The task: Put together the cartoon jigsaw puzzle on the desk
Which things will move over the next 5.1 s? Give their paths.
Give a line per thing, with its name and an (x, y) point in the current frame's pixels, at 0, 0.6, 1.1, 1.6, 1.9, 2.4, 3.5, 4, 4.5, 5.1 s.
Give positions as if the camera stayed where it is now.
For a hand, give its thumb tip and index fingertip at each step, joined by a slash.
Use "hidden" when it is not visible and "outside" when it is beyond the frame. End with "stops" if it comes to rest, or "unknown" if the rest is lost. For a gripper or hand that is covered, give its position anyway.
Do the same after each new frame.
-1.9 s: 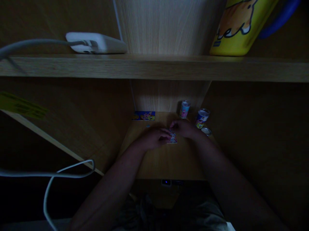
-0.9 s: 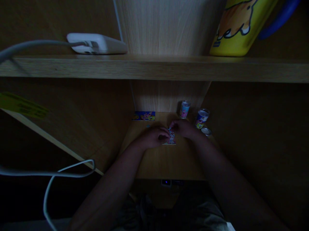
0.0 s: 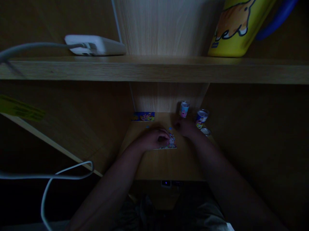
cartoon jigsaw puzzle: (167, 142) (160, 141) (161, 141) (161, 142) (162, 142) (162, 142) (162, 142) (162, 142) (162, 142) (164, 145)
left hand: (170, 142)/(172, 142) (151, 131)/(152, 131) (160, 132)/(159, 130) (163, 138)/(163, 135) (163, 138)/(162, 135) (162, 136)/(162, 135) (157, 127)/(159, 128) (156, 131)/(161, 132) (161, 136)/(159, 134) (163, 139)/(160, 136)
right hand: (176, 126)/(175, 128) (173, 128)/(169, 128) (169, 135)/(168, 133) (168, 135)/(167, 133) (167, 133)/(167, 132) (166, 134)/(166, 132) (170, 127)/(166, 127) (169, 131)/(164, 132) (165, 134)/(164, 134) (166, 139)/(166, 137)

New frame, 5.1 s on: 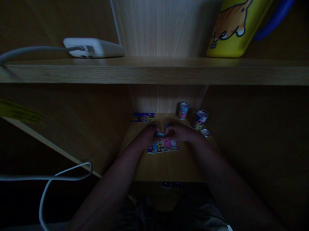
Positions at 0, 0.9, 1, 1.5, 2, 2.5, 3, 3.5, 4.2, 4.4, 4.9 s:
small blue puzzle piece: (160, 135) (161, 135) (161, 135) (161, 135) (160, 134) (160, 134) (160, 133) (155, 127) (158, 126) stops
left hand: (162, 139)/(160, 137) (161, 136)/(162, 136) (162, 136)/(162, 136) (161, 137)/(162, 136) (161, 138)/(161, 135) (161, 138)/(161, 136) (160, 135)/(161, 133) (154, 130)/(156, 130) (157, 137)/(156, 136) (157, 138)/(156, 136) (157, 135)/(156, 134)
right hand: (166, 139)/(166, 137) (165, 135)/(165, 136) (165, 135)/(165, 137) (164, 137)/(166, 135) (163, 137)/(164, 136) (164, 135)/(165, 135) (166, 131)/(165, 133) (166, 129)/(164, 130) (164, 141)/(164, 140) stops

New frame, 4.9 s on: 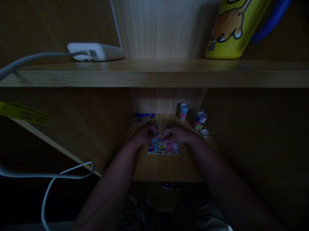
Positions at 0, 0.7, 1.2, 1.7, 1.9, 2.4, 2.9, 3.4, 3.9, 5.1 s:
left hand: (157, 136)/(156, 135) (154, 133)/(155, 133) (150, 130)/(153, 131) (154, 133)/(155, 133) (154, 135)/(153, 135) (153, 133)/(154, 134) (159, 137)/(160, 138) (149, 128)/(150, 128) (153, 131)/(153, 130) (163, 143)/(160, 139)
right hand: (164, 143)/(164, 140) (164, 139)/(164, 139) (164, 133)/(169, 136) (166, 128)/(172, 133) (166, 129)/(172, 133) (166, 128)/(172, 133) (167, 136)/(167, 136) (171, 131)/(169, 131) (169, 130)/(166, 131) (168, 138)/(167, 138)

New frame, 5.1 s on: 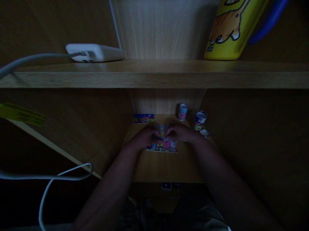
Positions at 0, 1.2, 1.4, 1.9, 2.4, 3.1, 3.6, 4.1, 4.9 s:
light blue patterned puzzle fragment: hidden (168, 137) (168, 136) (164, 134) (162, 132) (162, 132) hidden hidden hidden
left hand: (163, 143)/(159, 140) (163, 146)/(163, 142) (164, 146)/(163, 142) (162, 134)/(160, 137) (160, 132)/(158, 136) (151, 129)/(151, 130) (152, 129)/(152, 130) (152, 131)/(152, 133) (161, 150)/(162, 141)
right hand: (167, 139)/(167, 138) (166, 138)/(166, 137) (166, 135)/(165, 135) (163, 137)/(162, 134) (164, 136)/(164, 133) (172, 130)/(170, 130) (159, 144)/(159, 141) (167, 130)/(167, 130) (166, 133)/(170, 135)

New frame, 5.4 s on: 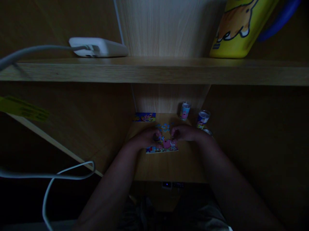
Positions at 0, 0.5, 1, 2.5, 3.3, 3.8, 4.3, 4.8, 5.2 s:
multicolored puzzle fragment: hidden hidden hidden (163, 130) (163, 132) (161, 130) (152, 126) hidden hidden
left hand: (161, 148)/(161, 140) (162, 142)/(160, 142) (161, 140)/(160, 141) (162, 129)/(161, 131) (162, 132)/(162, 134) (160, 129)/(159, 131) (150, 125)/(152, 125) (150, 126)/(153, 126) (150, 127)/(153, 129)
right hand: (172, 144)/(173, 138) (171, 141)/(170, 138) (170, 138)/(171, 136) (164, 131)/(165, 128) (164, 130)/(164, 130) (165, 128)/(166, 128) (166, 135)/(167, 134) (167, 144)/(167, 140) (168, 147)/(168, 143)

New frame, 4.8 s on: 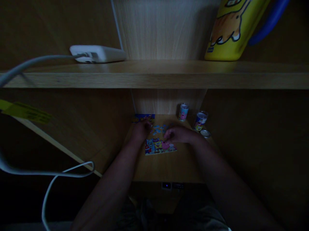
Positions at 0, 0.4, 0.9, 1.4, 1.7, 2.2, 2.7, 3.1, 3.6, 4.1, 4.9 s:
cartoon jigsaw puzzle: (161, 147) (161, 147) (161, 148) (162, 149) (162, 150) (161, 149) (161, 148) (153, 149) stops
left hand: (149, 127)/(152, 127) (150, 128)/(152, 130) (150, 129)/(152, 129) (157, 130)/(157, 132) (165, 144)/(165, 143) (166, 143)/(163, 143) (166, 142)/(164, 141) (166, 139)/(163, 138) (164, 134)/(160, 136) stops
right hand: (166, 145)/(166, 141) (167, 148)/(167, 144) (167, 149)/(167, 144) (168, 148)/(167, 144) (168, 147)/(167, 144) (165, 147)/(166, 144) (165, 143)/(168, 144) (164, 136)/(165, 138) (162, 131)/(164, 133) (163, 130)/(164, 131) (162, 131)/(163, 131)

